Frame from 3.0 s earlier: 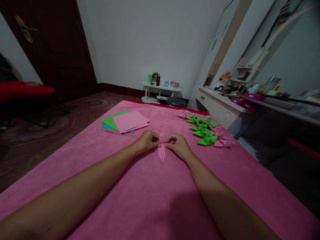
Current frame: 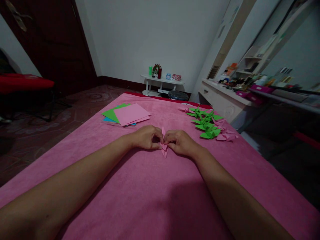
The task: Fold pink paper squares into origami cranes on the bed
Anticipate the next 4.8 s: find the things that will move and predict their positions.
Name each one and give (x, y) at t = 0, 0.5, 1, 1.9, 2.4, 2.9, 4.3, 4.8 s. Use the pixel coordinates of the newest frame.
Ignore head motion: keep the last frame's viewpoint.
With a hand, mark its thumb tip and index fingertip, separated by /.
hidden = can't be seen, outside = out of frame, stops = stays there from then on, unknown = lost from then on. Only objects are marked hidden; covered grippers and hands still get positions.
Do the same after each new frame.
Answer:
left hand: (161, 147)/(164, 145) (160, 148)/(164, 146) (160, 147)/(164, 147) (160, 145)/(162, 146) (159, 145)/(163, 146) (160, 144)/(162, 146) (162, 145)/(160, 145) (163, 147)/(163, 137)
right hand: (168, 144)/(165, 147) (169, 146)/(166, 149) (168, 147)/(165, 149) (168, 148)/(167, 152) (169, 148)/(166, 150) (168, 148)/(166, 150) (170, 153)/(166, 156) (171, 139)/(169, 140)

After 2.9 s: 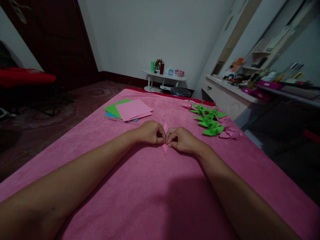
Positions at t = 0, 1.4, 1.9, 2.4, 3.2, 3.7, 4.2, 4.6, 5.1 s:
partly folded pink paper crane: (166, 140) (166, 140) (166, 140) (165, 138) (170, 127) (170, 129) (169, 130) (174, 118) (173, 126)
left hand: (163, 140)/(164, 142) (164, 141)/(162, 141) (165, 143)/(165, 133) (165, 145)/(168, 120) (171, 130)/(165, 131) (172, 130)/(166, 133) (172, 125)/(167, 132) (174, 128)/(170, 132) (171, 125)/(173, 132)
right hand: (171, 144)/(168, 146) (172, 149)/(169, 152) (173, 135)/(171, 136) (165, 139)/(168, 138) (172, 125)/(175, 130) (169, 127)/(174, 132) (170, 125)/(174, 133) (181, 115)/(172, 116) (174, 123)/(177, 129)

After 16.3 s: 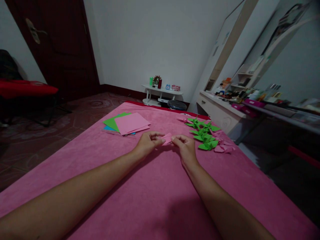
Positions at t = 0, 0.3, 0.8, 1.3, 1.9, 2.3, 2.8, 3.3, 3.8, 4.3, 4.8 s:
partly folded pink paper crane: (166, 139) (166, 142) (167, 136) (165, 139) (165, 143) (164, 149) (161, 151) (168, 140) (165, 136) (163, 139) (161, 141)
left hand: (167, 141)/(165, 136) (163, 141)/(166, 135) (168, 142)/(168, 139) (166, 141)/(162, 147) (167, 140)/(164, 144) (167, 140)/(163, 143) (164, 136)/(156, 146) (170, 144)/(166, 152) (167, 142)/(162, 148) (167, 139)/(162, 144) (157, 131)/(158, 139)
right hand: (173, 138)/(172, 141) (169, 143)/(171, 148) (169, 141)/(168, 146) (166, 143)/(168, 147) (167, 142)/(169, 147) (165, 145)/(167, 149) (162, 149)/(163, 152) (171, 139)/(171, 145) (165, 141)/(167, 146) (166, 142)/(168, 148) (164, 144)/(167, 149)

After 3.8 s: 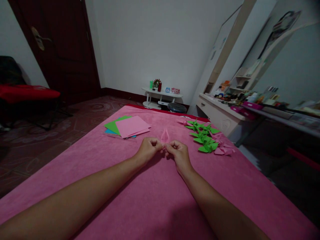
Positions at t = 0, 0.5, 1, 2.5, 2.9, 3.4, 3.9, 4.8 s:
partly folded pink paper crane: (165, 139) (163, 142) (161, 144) (165, 139) (165, 141) (161, 145) (161, 145) (165, 142)
left hand: (167, 144)/(162, 151) (166, 142)/(162, 147) (157, 134)/(158, 142) (168, 146)/(165, 152) (166, 145)/(164, 153) (164, 141)/(156, 149) (159, 135)/(157, 145) (166, 145)/(163, 145)

